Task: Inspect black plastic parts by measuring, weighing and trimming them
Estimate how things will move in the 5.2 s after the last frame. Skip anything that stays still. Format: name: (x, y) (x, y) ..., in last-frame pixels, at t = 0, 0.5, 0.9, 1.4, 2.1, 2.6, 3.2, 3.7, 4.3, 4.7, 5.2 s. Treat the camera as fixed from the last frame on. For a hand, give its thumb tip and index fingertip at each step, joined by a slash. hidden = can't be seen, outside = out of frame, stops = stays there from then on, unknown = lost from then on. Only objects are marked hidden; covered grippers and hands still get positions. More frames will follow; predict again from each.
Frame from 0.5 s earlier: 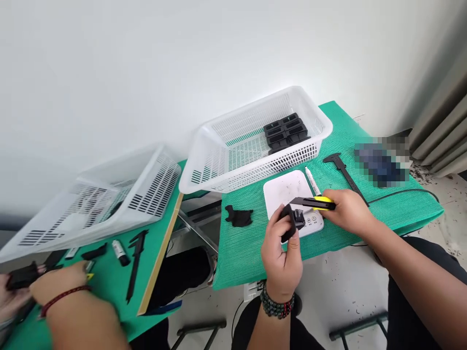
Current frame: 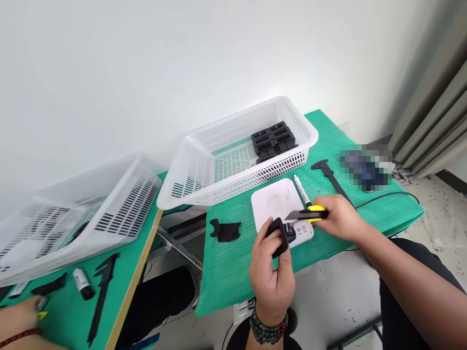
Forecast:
black plastic part: (281, 235) (274, 237) (274, 236) (275, 235) (288, 227) (293, 232) (280, 232) (286, 238) (286, 238) (279, 235) (280, 232)
yellow and black utility knife: (309, 214) (309, 222) (309, 214) (305, 214) (311, 218) (315, 193) (310, 217) (309, 224) (311, 209) (312, 199) (315, 190)
left hand: (286, 249)/(290, 240) (278, 250)/(280, 239) (262, 246)/(264, 233) (266, 241)/(264, 248) (284, 250)/(284, 248) (282, 257)/(279, 248) (267, 243)/(264, 263) (280, 240)/(277, 231) (280, 252)/(281, 247) (271, 242)/(264, 231) (272, 240)/(260, 230)
right hand: (311, 218)/(323, 219) (312, 223)/(321, 223) (313, 219)/(324, 219) (301, 225)/(315, 227) (309, 219)/(326, 225) (314, 200)/(329, 212) (305, 220)/(312, 229) (302, 232)/(309, 237) (306, 217)/(322, 224) (310, 208)/(321, 213) (314, 200)/(316, 198)

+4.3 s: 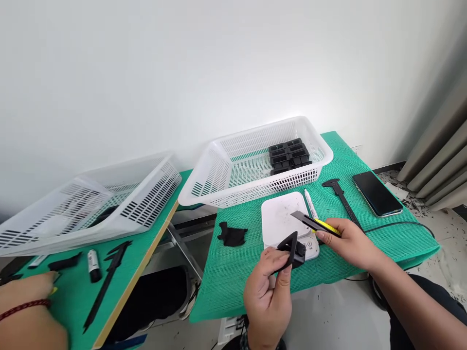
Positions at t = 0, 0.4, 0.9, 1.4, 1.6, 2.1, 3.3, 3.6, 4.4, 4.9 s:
black plastic part: (292, 251) (285, 248) (286, 245) (284, 251) (284, 252) (285, 251) (288, 247) (290, 247) (284, 245) (290, 243)
yellow and black utility knife: (319, 226) (320, 215) (324, 207) (334, 220) (334, 220) (334, 220) (334, 220) (334, 220) (331, 201) (313, 222)
left hand: (285, 264)/(287, 259) (277, 253)/(271, 241) (278, 251)/(267, 240) (275, 256)/(269, 245) (275, 257)/(270, 246) (278, 254)/(271, 245) (281, 249)/(274, 240) (283, 249)/(276, 239) (277, 248)/(269, 239) (287, 247)/(269, 236)
right hand: (314, 233)/(329, 243) (318, 224)/(328, 232) (322, 217)/(324, 215) (362, 190)/(376, 176) (362, 192)/(375, 179) (362, 192)/(376, 177) (386, 176)/(394, 173) (355, 193)/(354, 188) (331, 222)/(329, 214) (321, 242)/(304, 229)

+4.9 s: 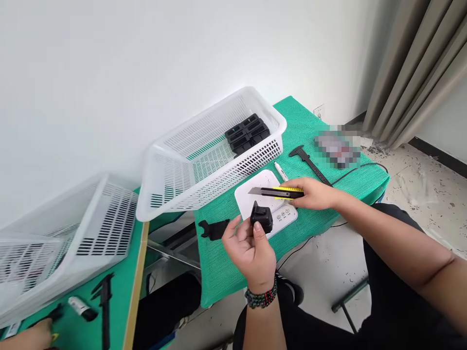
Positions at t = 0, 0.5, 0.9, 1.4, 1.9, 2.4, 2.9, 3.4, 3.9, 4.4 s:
yellow and black utility knife: (281, 193) (285, 196) (287, 185) (287, 201) (283, 189) (284, 186) (284, 196) (290, 183) (282, 195) (283, 195)
left hand: (258, 222)/(240, 219) (262, 225)/(247, 219) (256, 227)/(242, 221) (229, 228)/(237, 230) (266, 227)/(254, 238) (252, 226)/(240, 220) (257, 220)/(247, 225) (262, 226)/(247, 223) (259, 225)/(241, 218) (265, 227)/(246, 255)
right hand: (292, 207)/(275, 201) (296, 206)/(280, 202) (295, 202)/(283, 195) (284, 207)/(282, 209) (286, 200)/(277, 196) (285, 191)/(279, 189) (286, 204)/(282, 203) (288, 192)/(288, 193) (286, 203)/(284, 203) (286, 204)/(286, 206)

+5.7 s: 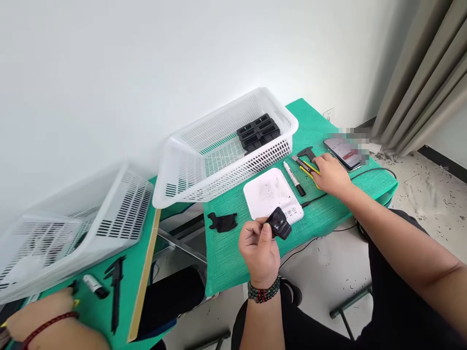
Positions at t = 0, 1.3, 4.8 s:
black plastic part: (278, 224) (240, 240) hidden
black caliper: (311, 157) (272, 263) (255, 244)
left hand: (263, 224)/(261, 234) (220, 227)/(237, 229) unknown
right hand: (313, 172)/(311, 162) (269, 262)/(275, 275) (250, 236)/(250, 256)

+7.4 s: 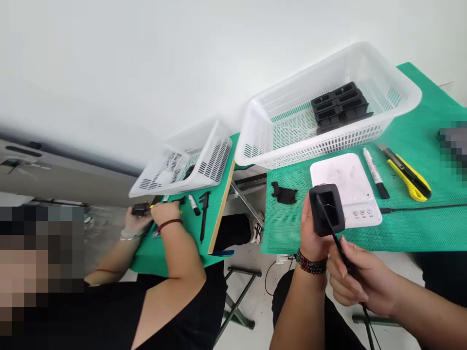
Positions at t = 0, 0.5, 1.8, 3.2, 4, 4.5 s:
black plastic part: (311, 206) (297, 205) (322, 205) (316, 207) stops
black caliper: (338, 244) (347, 199) (355, 210) (348, 217) (345, 217) (345, 214)
right hand: (340, 238)/(347, 276) (341, 221)/(347, 224) (353, 224)/(357, 220) (347, 225)/(348, 228) (345, 226)/(348, 234) (344, 225)/(351, 234)

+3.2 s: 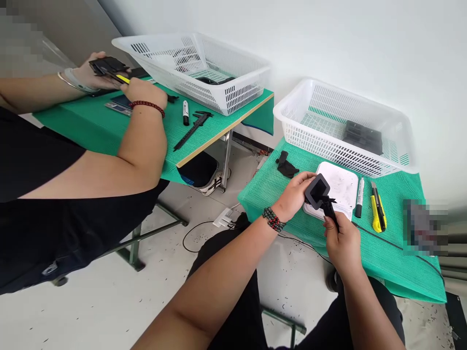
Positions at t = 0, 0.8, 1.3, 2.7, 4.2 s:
black plastic part: (317, 191) (316, 190) (319, 190) (324, 196) (332, 194)
black caliper: (330, 213) (329, 211) (331, 209) (333, 210) (342, 207)
left hand: (318, 176)/(321, 179) (318, 176)/(320, 180) (320, 178)/(323, 180) (315, 191)/(332, 171) (336, 204)/(338, 181)
right hand: (327, 217)/(323, 221) (325, 217)/(323, 224) (327, 215)/(324, 226) (328, 213)/(324, 226) (342, 212)/(333, 231)

